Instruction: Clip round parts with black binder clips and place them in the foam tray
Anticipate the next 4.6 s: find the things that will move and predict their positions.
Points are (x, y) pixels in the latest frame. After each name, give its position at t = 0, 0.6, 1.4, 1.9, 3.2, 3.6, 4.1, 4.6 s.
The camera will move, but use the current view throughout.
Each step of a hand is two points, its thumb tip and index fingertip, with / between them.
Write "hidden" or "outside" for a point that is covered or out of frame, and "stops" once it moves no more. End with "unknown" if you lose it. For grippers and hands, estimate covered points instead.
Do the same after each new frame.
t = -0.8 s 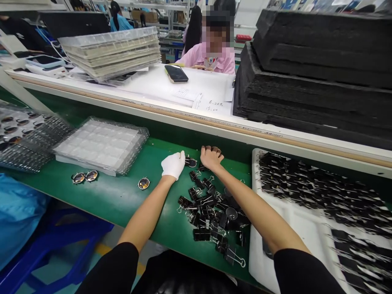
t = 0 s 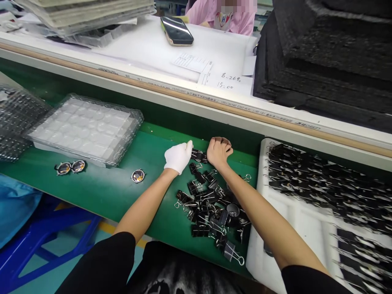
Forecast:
round part clamped with black binder clips: (200, 156) (197, 156) (193, 157) (196, 164) outside outside outside outside
left hand: (190, 142)/(187, 153) (186, 142)/(184, 154) (178, 145)/(181, 147) (183, 144)/(180, 156) (193, 141)/(194, 148) (194, 141)/(195, 147) (192, 139)/(195, 146) (196, 142)/(196, 147)
right hand: (214, 139)/(212, 139) (216, 135)/(212, 135) (199, 163)/(200, 155) (197, 168)/(198, 155) outside outside outside outside

